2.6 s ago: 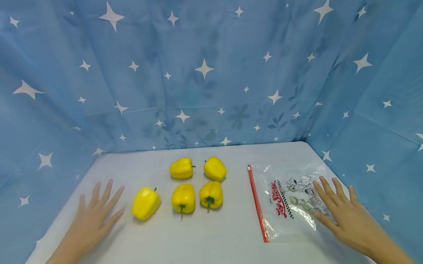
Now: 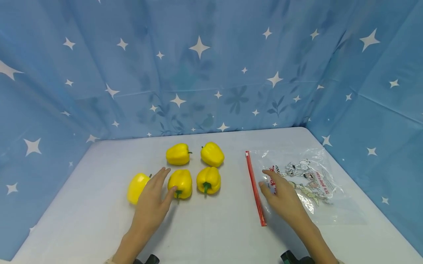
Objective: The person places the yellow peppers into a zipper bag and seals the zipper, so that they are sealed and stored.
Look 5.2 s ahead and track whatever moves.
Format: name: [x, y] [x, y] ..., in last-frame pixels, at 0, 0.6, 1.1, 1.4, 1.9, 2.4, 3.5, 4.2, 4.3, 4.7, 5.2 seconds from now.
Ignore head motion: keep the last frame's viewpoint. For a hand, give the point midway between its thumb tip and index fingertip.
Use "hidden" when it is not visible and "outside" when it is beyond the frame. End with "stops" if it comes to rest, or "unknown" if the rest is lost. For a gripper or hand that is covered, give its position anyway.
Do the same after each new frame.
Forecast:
yellow bell pepper: [181, 183] [181, 183] [183, 182] [183, 182] [181, 180] [187, 179] [229, 182] [245, 181] [246, 181] [250, 181] [253, 179]
clear printed bag with red zipper: [299, 186] [299, 186] [298, 185] [298, 183] [298, 182] [297, 180] [296, 176] stops
left hand: [175, 179] [184, 176] [186, 179] [188, 181] [184, 179] [186, 179] [233, 181] [250, 179] [251, 179] [256, 179] [257, 175]
right hand: [265, 177] [258, 179] [257, 188] [258, 190] [262, 187] [264, 183] [268, 178] [269, 178] [270, 177] [273, 175] [275, 174]

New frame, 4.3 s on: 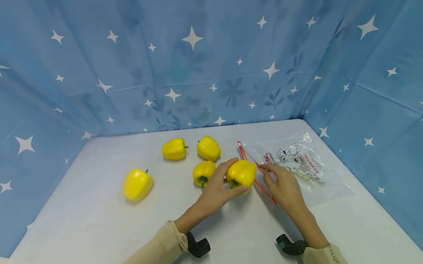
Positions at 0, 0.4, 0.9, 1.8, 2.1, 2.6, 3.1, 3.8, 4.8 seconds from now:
yellow bell pepper: [241, 175] [246, 175] [249, 172] [249, 171] [250, 171] [251, 171] [251, 169] [253, 168] [258, 166]

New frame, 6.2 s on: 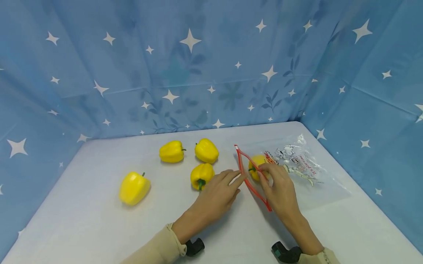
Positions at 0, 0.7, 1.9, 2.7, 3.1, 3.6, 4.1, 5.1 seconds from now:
yellow bell pepper: [202, 177] hidden [208, 173] [219, 177] [229, 176] [237, 171] [241, 172] [249, 175]
left hand: [247, 183] [222, 171] [214, 172] [222, 169] [233, 167] [239, 162] [242, 164] [248, 172]

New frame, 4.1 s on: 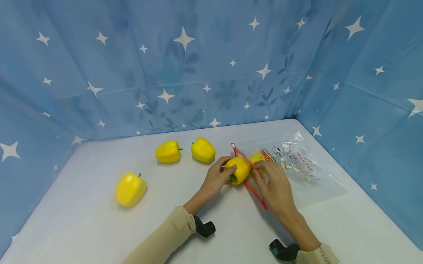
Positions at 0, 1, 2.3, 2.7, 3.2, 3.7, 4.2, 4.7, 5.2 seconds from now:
yellow bell pepper: [237, 170] [242, 174] [245, 165] stops
left hand: [239, 162] [245, 170] [245, 165] [242, 162] [237, 158] [225, 147] [214, 151] [208, 151] [209, 151]

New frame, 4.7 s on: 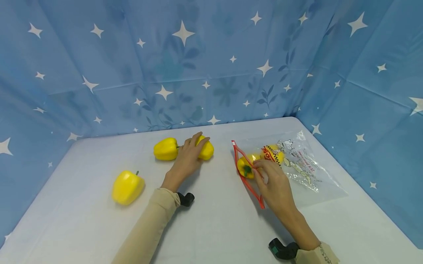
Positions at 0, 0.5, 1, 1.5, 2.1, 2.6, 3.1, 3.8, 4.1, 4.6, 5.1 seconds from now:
yellow bell pepper: [205, 149] [204, 149] [206, 151] [218, 157] [227, 163] [231, 163] [234, 160] [239, 166] stops
left hand: [207, 149] [208, 150] [209, 149] [218, 155] [228, 163] [233, 163] [236, 161] [242, 168] [242, 166] stops

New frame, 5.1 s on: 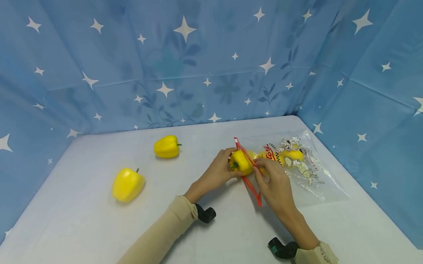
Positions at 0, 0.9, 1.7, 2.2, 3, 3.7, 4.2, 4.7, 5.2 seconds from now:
yellow bell pepper: [243, 163] [246, 165] [254, 161] stops
left hand: [243, 161] [247, 167] [249, 166] [251, 168] [225, 164] [192, 153] [180, 146] [176, 150] [176, 151]

